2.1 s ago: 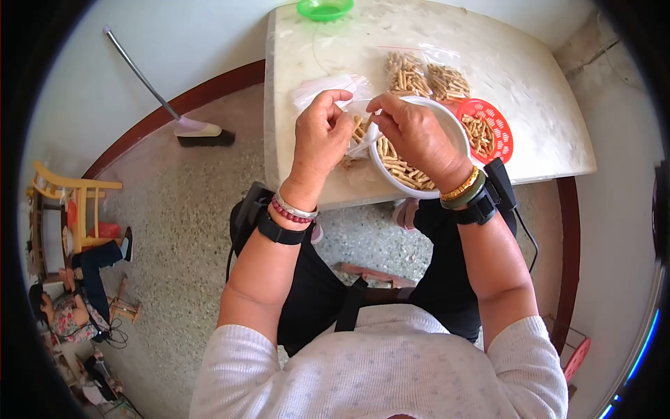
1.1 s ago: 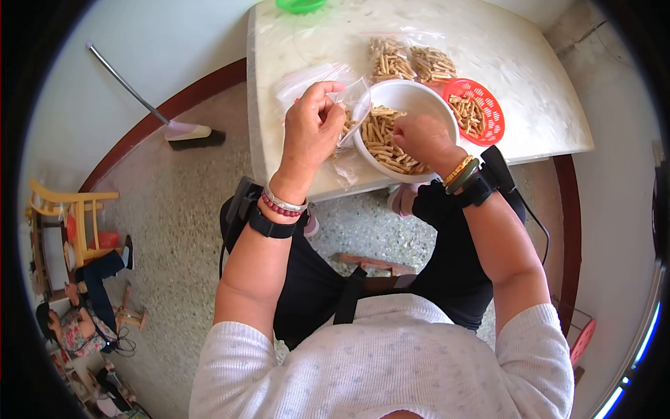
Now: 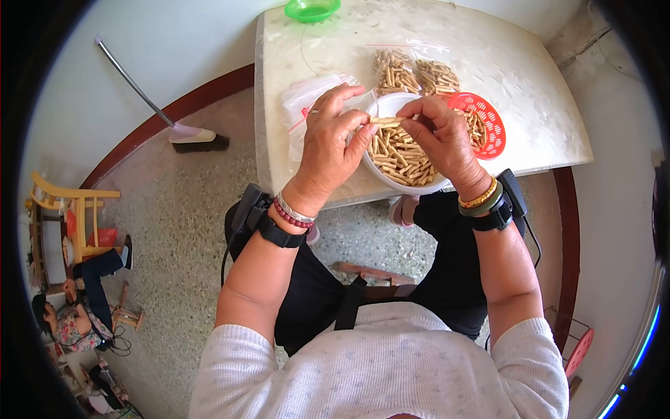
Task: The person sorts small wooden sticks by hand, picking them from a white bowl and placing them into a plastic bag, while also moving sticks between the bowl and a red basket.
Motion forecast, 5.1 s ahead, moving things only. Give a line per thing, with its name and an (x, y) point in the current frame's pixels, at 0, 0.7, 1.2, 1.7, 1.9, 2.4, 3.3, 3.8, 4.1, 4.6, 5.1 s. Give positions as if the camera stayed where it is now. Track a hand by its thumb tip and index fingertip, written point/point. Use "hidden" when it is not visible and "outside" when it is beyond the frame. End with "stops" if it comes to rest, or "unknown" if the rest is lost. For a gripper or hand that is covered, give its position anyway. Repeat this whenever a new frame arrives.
partly filled clear zip bag: (362, 108) (362, 108) (362, 108) (362, 108) (362, 108) (362, 108) (344, 129) (358, 127) (356, 128) (367, 121) (370, 109)
small wooden stick: (387, 120) (420, 88) (421, 89) (409, 98) (407, 107) (404, 103) (353, 122) hidden hidden hidden hidden
left hand: (375, 124)/(367, 120) outside outside outside outside (357, 122)/(339, 116) (329, 112)/(329, 98) (346, 116)/(349, 100) (349, 114)/(349, 99) (356, 117)/(356, 95) (422, 175)/(424, 168)
right hand: (402, 123)/(402, 117) (433, 96)/(425, 98) (434, 98)/(426, 100) (421, 106)/(421, 101) (420, 108)/(421, 102) (422, 100)/(420, 99) (361, 118)/(365, 107) (416, 103)/(415, 99) (425, 146)/(421, 143) (409, 153)/(407, 153) (415, 129)/(417, 122)

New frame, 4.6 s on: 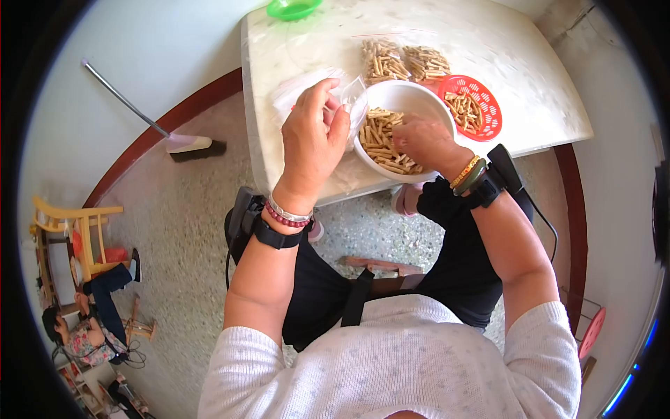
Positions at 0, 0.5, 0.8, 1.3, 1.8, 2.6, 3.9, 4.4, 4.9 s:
partly filled clear zip bag: (353, 111) (350, 98) (350, 98) (350, 98) (350, 98) (350, 98) (336, 121) stops
small wooden stick: hidden (402, 110) (403, 117) (400, 127) (392, 122) (376, 113) hidden hidden hidden
left hand: (343, 108)/(340, 87) (415, 161)/(416, 154) (394, 132)/(387, 112) (390, 129)/(386, 119) (373, 125)/(369, 126) (364, 116)/(360, 120) (325, 105)/(323, 92) stops
right hand: (403, 140)/(401, 140) (404, 115)/(407, 108) (403, 121)/(407, 111) (396, 136)/(402, 120) (420, 118)/(417, 105) (394, 112)/(396, 107) (400, 88)/(400, 83) (410, 117)/(406, 116) (405, 124)/(403, 122)

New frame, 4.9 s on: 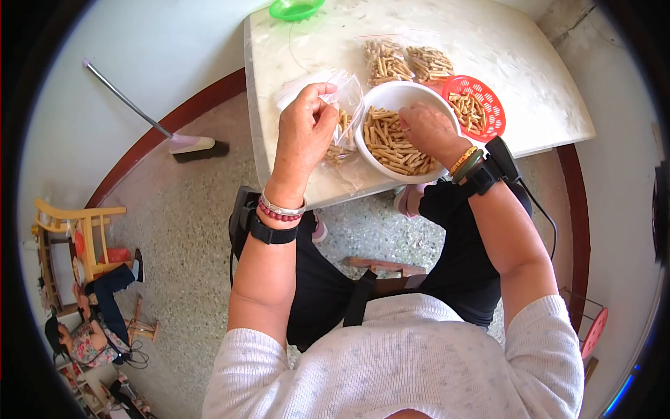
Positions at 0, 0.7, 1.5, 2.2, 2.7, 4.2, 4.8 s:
partly filled clear zip bag: (344, 123) (344, 119) (348, 83) (348, 83) (348, 83) (344, 118) (338, 128)
small wooden stick: hidden (383, 113) (386, 103) (381, 103) (380, 104) (374, 86) (332, 104)
left hand: (335, 106)/(333, 93) (331, 96)/(325, 84) (377, 121)/(368, 111) (367, 116)/(364, 114) (364, 120)/(360, 110) (333, 100)/(316, 87) (319, 107)/(315, 88)
right hand: (409, 124)/(407, 123) (392, 114)/(390, 115) (404, 90)/(389, 86) (398, 93)/(378, 87) (398, 96)/(382, 91) (385, 98)/(382, 91) (343, 99)/(342, 96)

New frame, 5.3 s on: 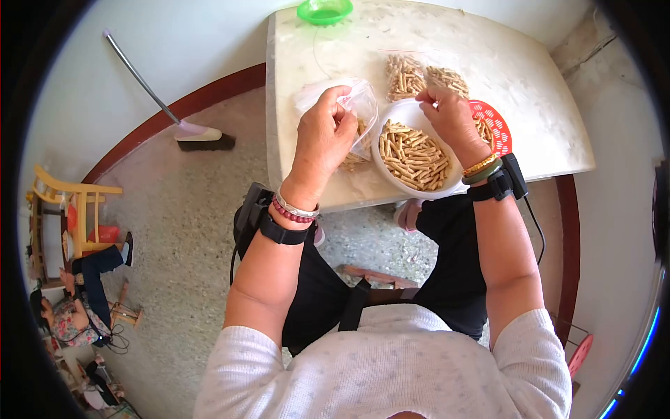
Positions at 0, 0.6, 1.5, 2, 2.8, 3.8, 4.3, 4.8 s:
small wooden stick: hidden hidden (430, 130) (426, 127) (415, 123) (504, 97) (492, 123) hidden
left hand: (351, 114)/(348, 94) (342, 105)/(338, 80) (419, 149)/(417, 134) (417, 143)/(421, 141) (413, 141)/(421, 152) (415, 154)/(422, 153) unknown
right hand: (423, 103)/(421, 99) (403, 130)/(400, 127) (435, 126)/(425, 119) (428, 133)/(421, 129) (418, 132)/(412, 134) (505, 103)/(500, 106) (493, 124)/(495, 127) (472, 114)/(464, 108)

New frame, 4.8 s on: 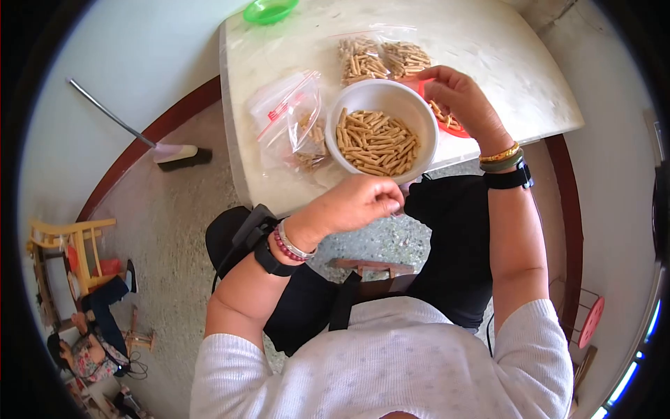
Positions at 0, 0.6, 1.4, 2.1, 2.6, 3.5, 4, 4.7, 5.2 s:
small wooden stick: hidden hidden (373, 107) (358, 131) (368, 135) (368, 99) (305, 94) hidden hidden
left hand: (395, 199)/(398, 199) (393, 215)/(395, 209) (368, 150)/(372, 146) (358, 139)/(356, 132) (363, 142)/(368, 144) (294, 110)/(292, 99) (289, 107)/(283, 98) (280, 104)/(284, 94) (286, 100)/(282, 96)
right hand: (426, 85)/(418, 80) (372, 127)/(373, 123) (386, 110)/(388, 102) (373, 130)/(378, 121) (374, 138)/(372, 129) (377, 91)/(362, 92) (310, 92)/(306, 84) (332, 80)/(331, 78) (381, 106)/(384, 104)

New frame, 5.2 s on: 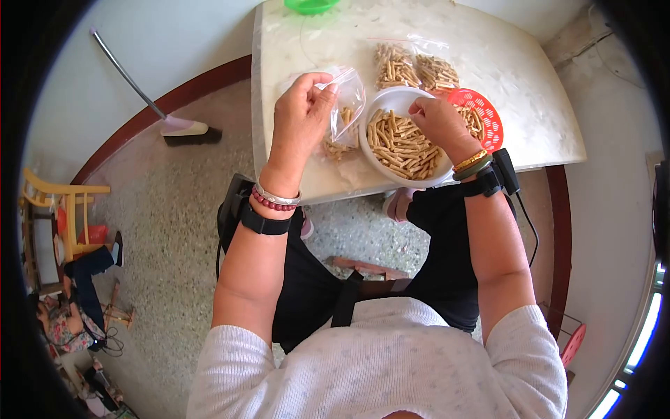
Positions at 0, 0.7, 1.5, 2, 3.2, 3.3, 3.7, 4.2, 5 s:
partly filled clear zip bag: (344, 115) (352, 93) stops
small wooden stick: hidden hidden (399, 110) (395, 114) (403, 119) (402, 120) (392, 88) (404, 91) hidden
left hand: (337, 88)/(332, 84) (430, 189)/(437, 179) (389, 115)/(387, 105) (381, 114)/(385, 109) (391, 120)/(392, 110) (390, 120)/(391, 111) (404, 158)/(407, 145) (399, 175)/(403, 167) (396, 190)/(407, 177)
right hand: (414, 113)/(416, 112) (397, 125)/(401, 123) (407, 119)/(402, 112) (429, 97)/(417, 102) (413, 124)/(409, 116) (412, 124)/(408, 117) (405, 91)/(406, 85) (403, 98)/(402, 91) (377, 132)/(375, 124)

